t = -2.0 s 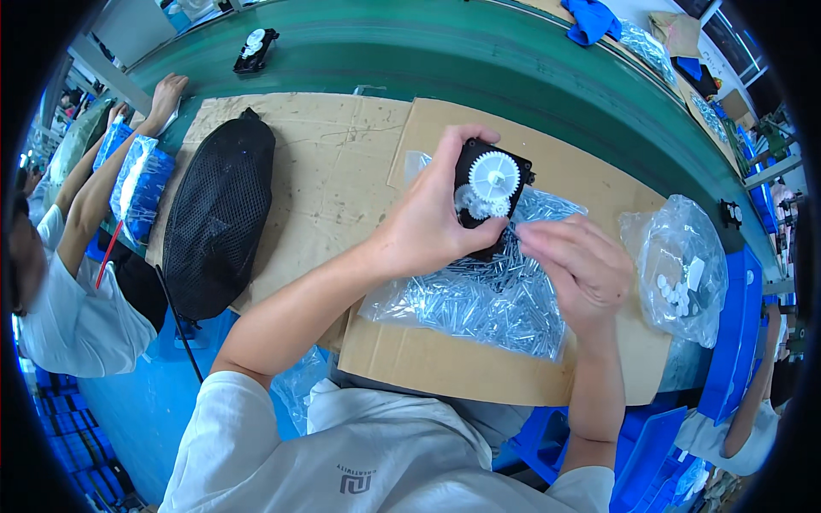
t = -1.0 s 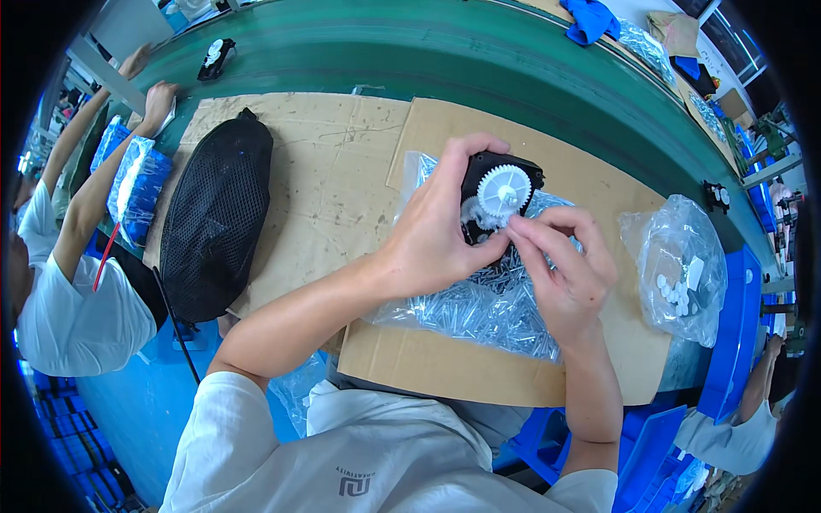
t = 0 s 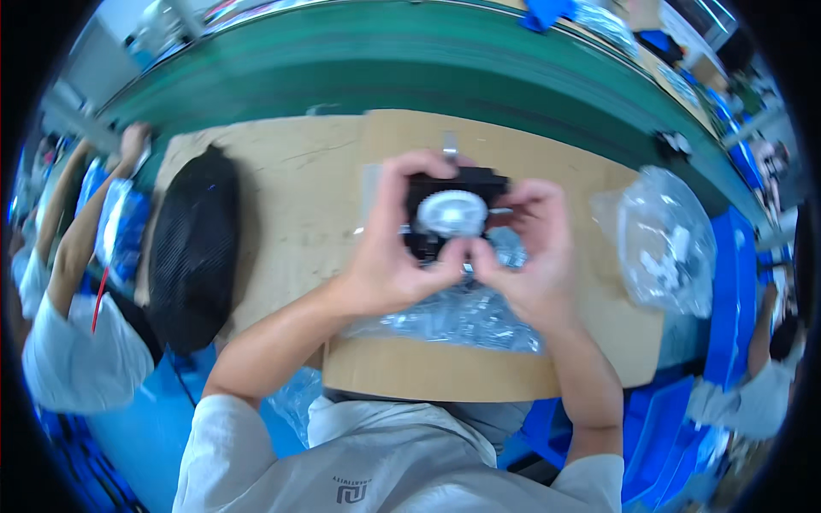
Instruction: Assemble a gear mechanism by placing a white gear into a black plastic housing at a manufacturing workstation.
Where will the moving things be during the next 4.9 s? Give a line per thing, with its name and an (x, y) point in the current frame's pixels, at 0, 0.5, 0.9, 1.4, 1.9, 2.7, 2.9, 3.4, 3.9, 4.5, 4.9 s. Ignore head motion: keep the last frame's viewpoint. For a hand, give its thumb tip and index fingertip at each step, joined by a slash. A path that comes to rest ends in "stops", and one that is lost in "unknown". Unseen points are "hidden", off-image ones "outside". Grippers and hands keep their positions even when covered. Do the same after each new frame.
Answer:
black gear housing: (452, 215) (389, 107) (423, 73) (168, 107) stops
black gear housing: (672, 145) (672, 145) (672, 145) (672, 145) (630, 116) (468, 179) (465, 182) (408, 184) (404, 175) (434, 193) (430, 195)
small white gear: hidden hidden hidden (640, 238) (663, 213) (481, 183) (484, 192) (459, 181) (450, 178) (471, 206) (469, 205)
left hand: (454, 249)/(442, 164) (398, 109)/(373, 68) (411, 72)/(402, 45) (582, 108)/(589, 93) (605, 116)/(586, 79) (454, 219)/(445, 121) (465, 224)/(455, 123) (459, 198)/(430, 115) (452, 196)/(427, 116) (467, 224)/(457, 140) (466, 221)/(456, 138)
right hand: (466, 251)/(498, 192) (668, 242)/(676, 232) (650, 259)/(651, 247) (641, 247)/(641, 240) (658, 224)/(667, 215) (482, 198)/(490, 181) (483, 204)/(491, 188) (480, 234)/(481, 223) (460, 266)/(451, 257) (489, 223)/(490, 213) (482, 222)/(480, 214)

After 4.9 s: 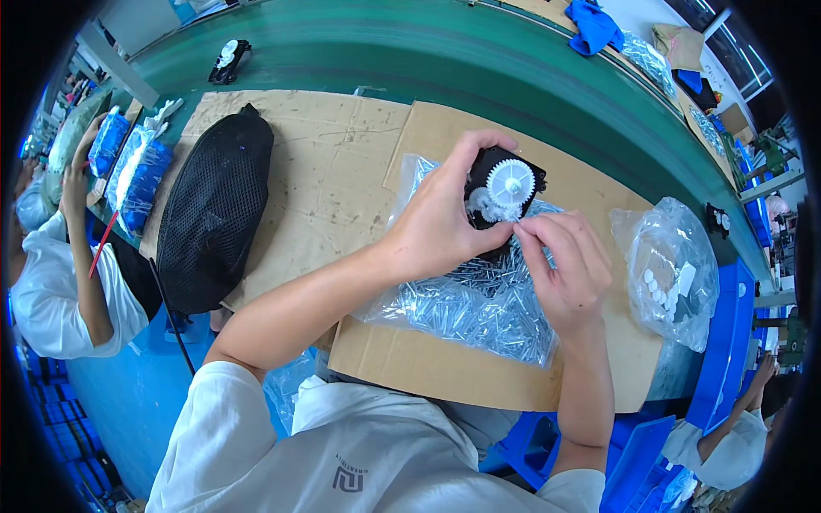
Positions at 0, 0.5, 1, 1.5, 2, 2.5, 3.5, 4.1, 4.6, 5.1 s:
black gear housing: (503, 199) (510, 203) (481, 200) (480, 150) (509, 78) (255, 35) stops
black gear housing: (717, 219) (717, 219) (717, 219) (717, 219) (717, 219) (717, 219) (655, 171) (587, 215) (576, 219) (503, 183)
small white gear: (509, 214) (511, 217) (505, 215) (482, 151) hidden hidden hidden hidden hidden hidden
small white gear: hidden hidden hidden hidden hidden (626, 179) (636, 194) (555, 210) (546, 207) (498, 174)
left hand: (502, 229)/(510, 149) (506, 232)/(514, 148) (487, 231)/(496, 150) (475, 158)/(472, 93) (471, 62)/(469, 39) (631, 139)/(646, 123) (598, 159)/(600, 147) (521, 227)/(520, 147) (532, 235)/(531, 126) (492, 195)/(474, 105)
right hand: (519, 233)/(520, 225) (520, 234)/(522, 222) (503, 233)/(534, 203) (620, 238)/(630, 232) (630, 268)/(633, 262) (627, 190)/(639, 185) (627, 207)/(642, 194) (549, 225)/(562, 209) (540, 227)/(553, 218) (492, 248)/(491, 241)

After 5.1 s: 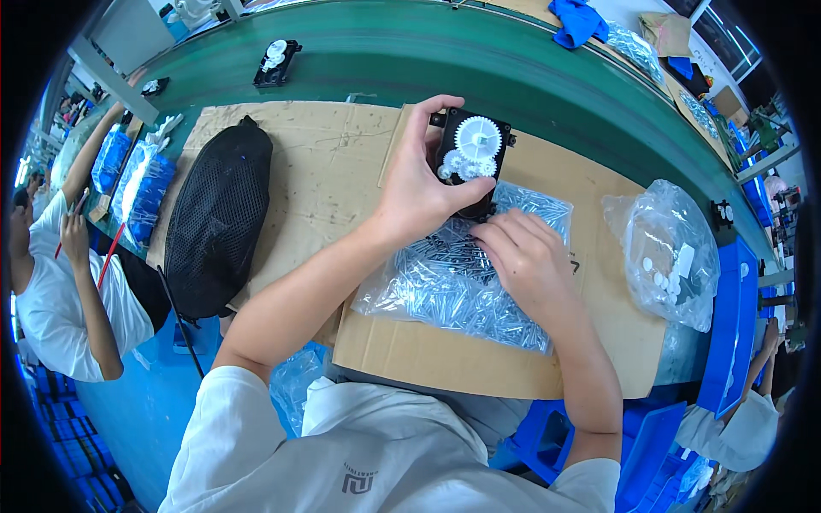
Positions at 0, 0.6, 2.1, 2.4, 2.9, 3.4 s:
black gear housing: (472, 160) (512, 190) (539, 124) (524, 84) (260, 59) (260, 59)
black gear housing: (721, 214) (721, 214) (721, 214) (721, 214) (721, 214) (674, 166)
small white gear: (486, 167) (510, 204) hidden hidden hidden hidden
left hand: (483, 188)/(459, 103) (501, 218)/(490, 126) (504, 121)/(478, 66) (492, 73)/(469, 43) (577, 108)/(588, 92) (636, 155)/(626, 111)
right hand: (487, 239)/(484, 232) (531, 225)/(530, 217) (636, 237)/(641, 233) (631, 268)/(633, 259) (618, 226)/(628, 214) (610, 221)/(620, 210)

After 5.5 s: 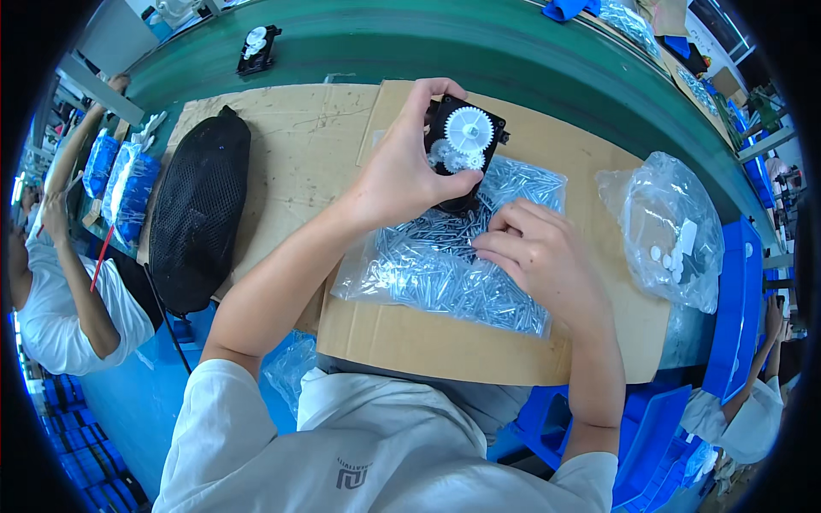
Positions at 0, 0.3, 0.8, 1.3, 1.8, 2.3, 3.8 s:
black gear housing: (462, 151) (477, 172) (489, 191) (435, 193) (411, 183) (412, 154) (291, 53)
black gear housing: hidden hidden hidden hidden (761, 227) (761, 227) (685, 169)
small white gear: (473, 160) (488, 183) (499, 200) (493, 206) (490, 205) (498, 170) hidden
left hand: (471, 180)/(464, 97) (480, 196)/(475, 114) (491, 216)/(492, 131) (480, 219)/(487, 131) (476, 215)/(474, 126) (486, 176)/(482, 92) (690, 179)/(691, 151)
right hand: (496, 251)/(493, 249) (518, 228)/(517, 221) (513, 222)/(513, 213) (513, 214)/(513, 206) (506, 223)/(516, 204) (551, 209)/(572, 191) (672, 196)/(695, 186)

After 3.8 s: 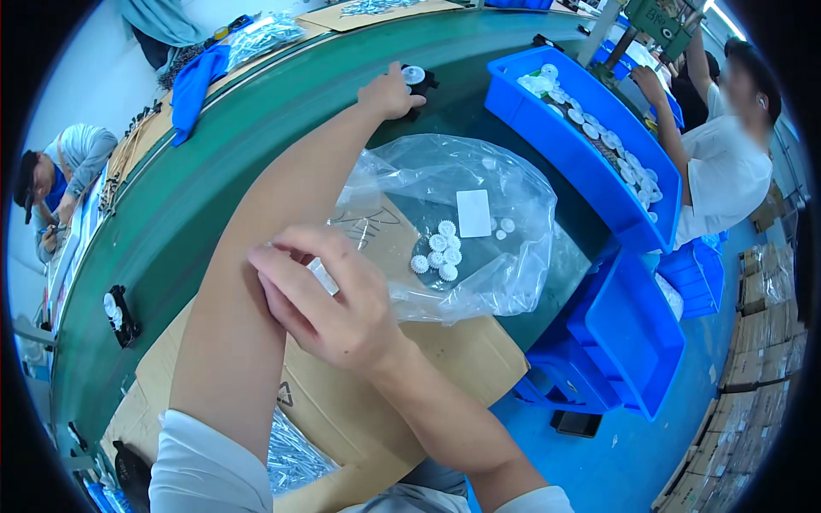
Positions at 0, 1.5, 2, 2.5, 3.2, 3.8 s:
black gear housing: (413, 90) (233, 353) (194, 345) (173, 417) (214, 401) (226, 397)
small white gear: (321, 276) (225, 379) (180, 379) (183, 406) (210, 421) hidden
small metal pin: hidden hidden hidden (252, 444) (225, 414) (235, 421)
left hand: (414, 100)/(393, 75) (231, 406)/(171, 328) (197, 395)/(134, 340) (197, 412)/(140, 374) (222, 424)/(163, 386) (224, 426)/(181, 400)
right hand: (278, 272)/(258, 255) (235, 382)/(221, 383) (223, 406)/(199, 409) (257, 428)/(246, 427) (241, 412)/(239, 421) (250, 425)/(248, 430)

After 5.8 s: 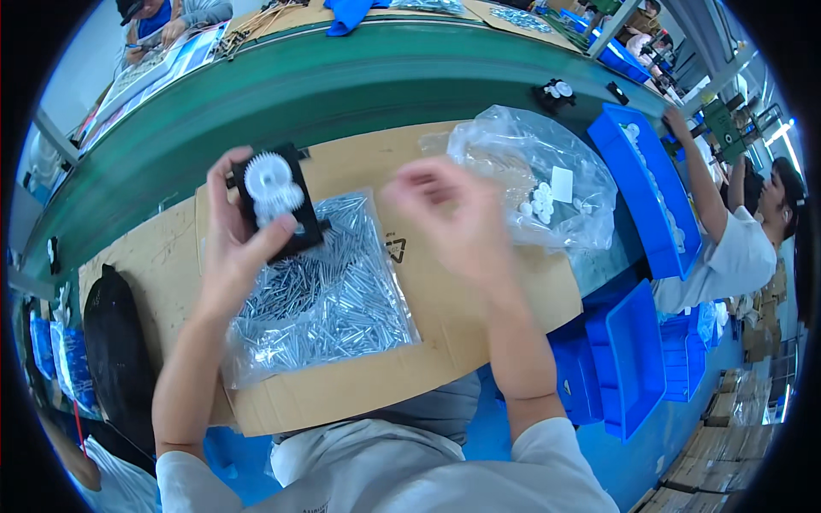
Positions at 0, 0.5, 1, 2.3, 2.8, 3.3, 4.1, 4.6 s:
black gear housing: (277, 201) (255, 116) (237, 125) (129, 181) stops
black gear housing: (554, 95) (554, 95) (513, 87) (213, 265) (201, 273) (203, 280) (207, 292) (211, 288)
small white gear: hidden (535, 190) hidden (299, 240) (293, 247) (295, 247) (306, 253) (305, 254)
left hand: (285, 222)/(246, 149) (259, 122)/(244, 85) (240, 115)/(233, 83) (276, 266)/(238, 191) (281, 273)/(241, 193) (265, 272)/(250, 192) (274, 294)/(265, 202) (276, 295)/(265, 213)
right hand: (400, 205)/(402, 189) (534, 196)/(531, 184) (516, 103)/(521, 101) (307, 255)/(293, 226) (303, 264)/(298, 255) (309, 259)/(295, 252) (322, 262)/(310, 256) (318, 265)/(308, 259)

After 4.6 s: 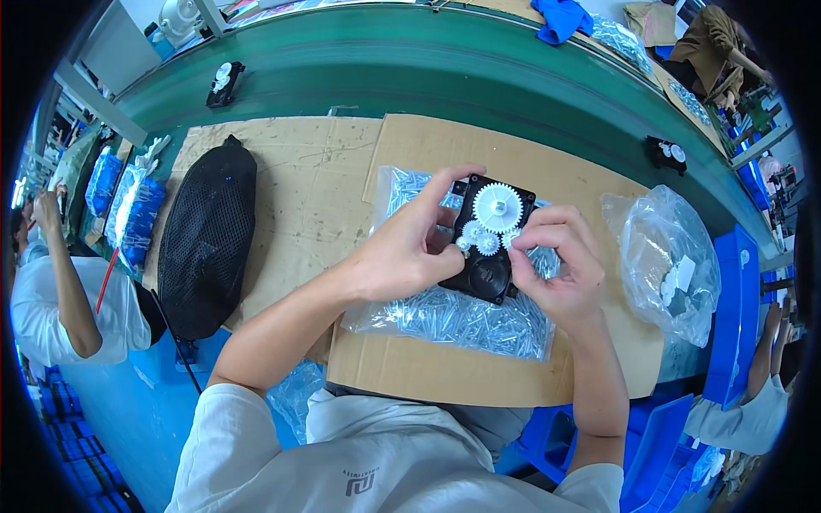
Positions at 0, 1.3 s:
black gear housing: (489, 237) (459, 206)
small white gear: (512, 239) (473, 212)
left hand: (457, 259)/(477, 178) (467, 233)/(459, 139)
right hand: (514, 253)/(520, 245) (506, 270)/(494, 257)

